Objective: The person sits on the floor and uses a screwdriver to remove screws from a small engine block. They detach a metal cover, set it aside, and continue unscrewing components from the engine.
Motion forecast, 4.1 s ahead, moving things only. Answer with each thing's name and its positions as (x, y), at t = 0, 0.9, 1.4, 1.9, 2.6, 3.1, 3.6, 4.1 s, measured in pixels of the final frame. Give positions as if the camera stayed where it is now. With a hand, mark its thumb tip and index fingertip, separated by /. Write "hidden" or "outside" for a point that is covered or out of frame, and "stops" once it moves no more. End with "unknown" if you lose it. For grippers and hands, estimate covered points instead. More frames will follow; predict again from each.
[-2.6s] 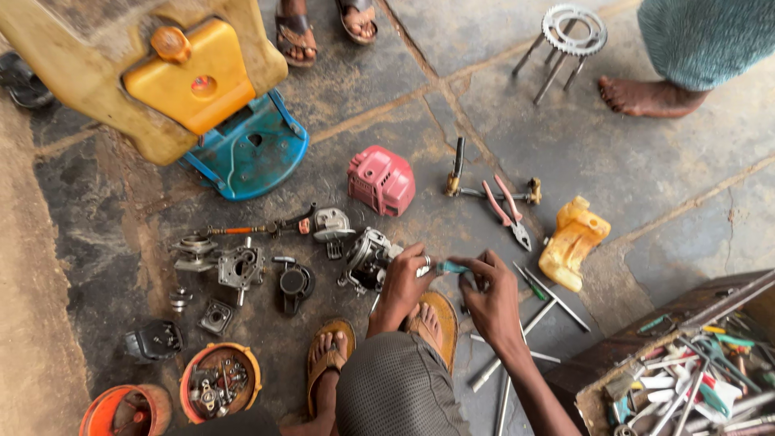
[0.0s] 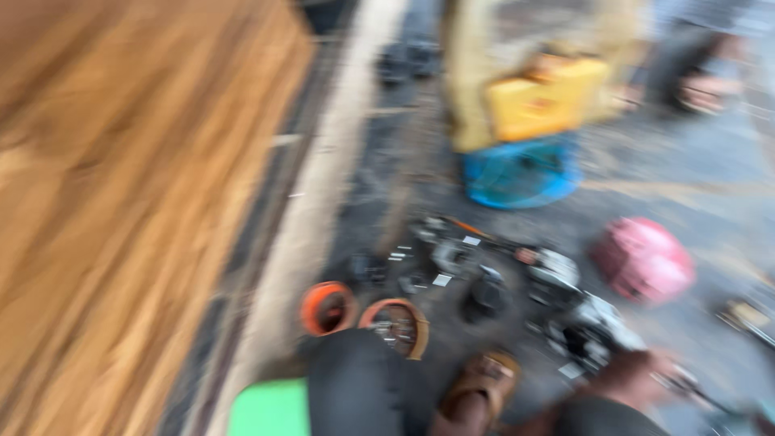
teal T-handle screwdriver: (702, 398) (700, 390) (699, 398) (716, 399) (702, 405) (709, 411) (705, 410) (735, 425)
left hand: (650, 385)/(643, 368) (683, 396)/(691, 383) (676, 389)/(691, 381) (688, 403)/(684, 385) (684, 399)/(683, 382) (669, 391)/(689, 385) (647, 388)/(656, 368) (657, 387)/(654, 372)

